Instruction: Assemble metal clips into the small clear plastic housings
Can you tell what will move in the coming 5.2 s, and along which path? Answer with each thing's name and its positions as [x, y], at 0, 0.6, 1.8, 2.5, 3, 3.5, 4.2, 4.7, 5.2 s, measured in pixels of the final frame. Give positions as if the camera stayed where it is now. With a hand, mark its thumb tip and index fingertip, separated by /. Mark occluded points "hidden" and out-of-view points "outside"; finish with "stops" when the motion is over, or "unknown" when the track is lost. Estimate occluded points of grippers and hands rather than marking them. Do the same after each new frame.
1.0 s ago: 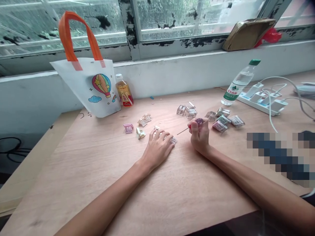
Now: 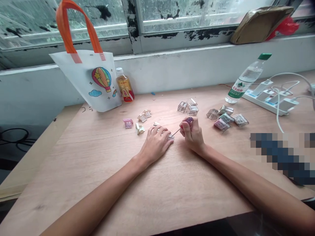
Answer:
screwdriver with red and purple handle: [182, 127] [178, 128] [175, 128] [172, 129] [173, 126] [175, 124] [178, 127] [176, 121] [177, 126]
right hand: [183, 124]/[184, 124] [179, 125]/[177, 127] [171, 134]/[172, 135] [170, 133]/[169, 133] [171, 132]/[170, 132] [173, 131]/[168, 130] [170, 132]/[174, 133] [173, 128]/[170, 122] [173, 132]/[172, 128]

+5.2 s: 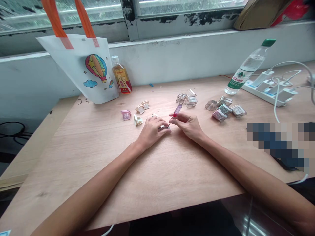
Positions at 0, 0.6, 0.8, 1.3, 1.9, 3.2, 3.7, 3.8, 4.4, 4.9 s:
screwdriver with red and purple handle: [175, 116] [176, 120] [175, 118] [179, 114] [172, 118] [174, 128] [186, 116] [183, 118] [178, 122] [176, 124]
left hand: [171, 132]/[169, 128] [170, 131]/[169, 123] [170, 131]/[169, 123] [169, 130]/[167, 119] [157, 129]/[159, 130] [162, 127]/[166, 130] [170, 134]/[168, 127] [169, 132]/[168, 127] [167, 129]/[160, 122] [168, 129]/[162, 124]
right hand: [170, 122]/[170, 119] [169, 124]/[168, 125] [168, 123]/[167, 119] [174, 118]/[169, 110] [169, 123]/[168, 125] [165, 131]/[164, 130] [172, 118]/[177, 123] [171, 120]/[178, 124] [166, 126]/[165, 128] [166, 128]/[165, 128]

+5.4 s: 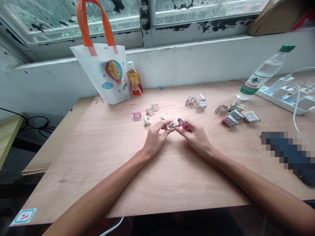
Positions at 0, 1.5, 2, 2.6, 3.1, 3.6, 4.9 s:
screwdriver with red and purple handle: [185, 127] [184, 126] [183, 127] [196, 116] [191, 122] [186, 124] [186, 127]
small clear plastic insert with metal blades: [170, 125] [172, 126] [170, 126] [173, 130] [175, 136] stops
left hand: [174, 130]/[174, 122] [172, 130]/[177, 121] [173, 130]/[176, 124] [178, 136]/[178, 126] [179, 141]/[177, 131] [177, 140]/[176, 134] [178, 140]/[176, 138]
right hand: [175, 129]/[176, 130] [174, 129]/[176, 130] [174, 130]/[175, 130] [193, 115]/[185, 115] [186, 121]/[188, 123] [181, 124]/[184, 127] [178, 129]/[180, 134]

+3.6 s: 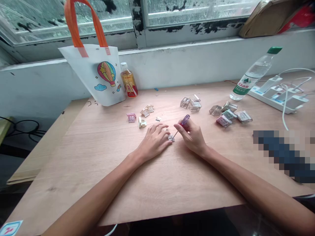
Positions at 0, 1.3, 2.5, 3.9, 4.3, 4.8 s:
screwdriver with red and purple handle: [181, 126] [180, 129] [180, 128] [176, 130] [173, 129] [170, 130]
right hand: [176, 126]/[179, 129] [173, 131]/[175, 136] [173, 130]/[176, 135] [169, 138]/[174, 137] [170, 136]/[173, 139] [168, 136]/[170, 134]

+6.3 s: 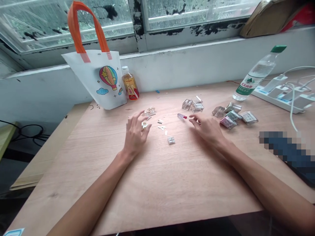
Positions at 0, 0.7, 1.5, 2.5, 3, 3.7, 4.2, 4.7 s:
small clear plastic insert with metal blades: [171, 140] [173, 128] [169, 135] [168, 136] [153, 131] [154, 130] [160, 131] [160, 132]
pale green plastic housing: [144, 125] [162, 132] [165, 137] [162, 135] [149, 132] [151, 130] [157, 131] [157, 132]
clear smoky plastic housing: [197, 107] [197, 107] [197, 107] [197, 107] [197, 107] [197, 108] [196, 111] [197, 113]
left hand: [150, 126]/[150, 119] [167, 141]/[164, 129] [172, 145]/[171, 132] [167, 134]/[168, 126] [157, 128]/[156, 125] [147, 120]/[155, 123] [158, 128]/[160, 124] [156, 127]/[161, 125]
right hand: [190, 120]/[188, 120] [174, 133]/[169, 127] [171, 139]/[166, 133] [168, 140]/[164, 135] [180, 125]/[178, 126] [196, 109]/[193, 102] [194, 114]/[195, 105] [174, 131]/[170, 124]

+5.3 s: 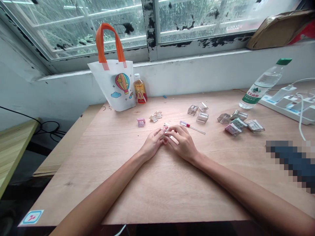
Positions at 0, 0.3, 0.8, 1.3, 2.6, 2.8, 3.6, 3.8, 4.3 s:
small clear plastic insert with metal blades: [167, 134] [168, 134] [169, 134] hidden [167, 134] [167, 134] [160, 129] [161, 129] [165, 133]
pale green plastic housing: [165, 134] [165, 133] [167, 134] [166, 133] [166, 134] [166, 134] [159, 129] [159, 129] [163, 133]
left hand: [167, 129]/[171, 129] [168, 130]/[172, 130] [168, 129]/[172, 129] [170, 131]/[173, 129] [165, 128]/[173, 130] [166, 128]/[171, 131] [157, 123]/[159, 127] [158, 124]/[160, 127] [162, 127]/[164, 129]
right hand: [167, 137]/[164, 136] [167, 139]/[165, 138] [173, 136]/[170, 136] [169, 138]/[166, 139] [171, 141]/[163, 140] [170, 141]/[164, 142] [162, 146]/[162, 148] [166, 146]/[166, 147] [174, 136]/[174, 138]

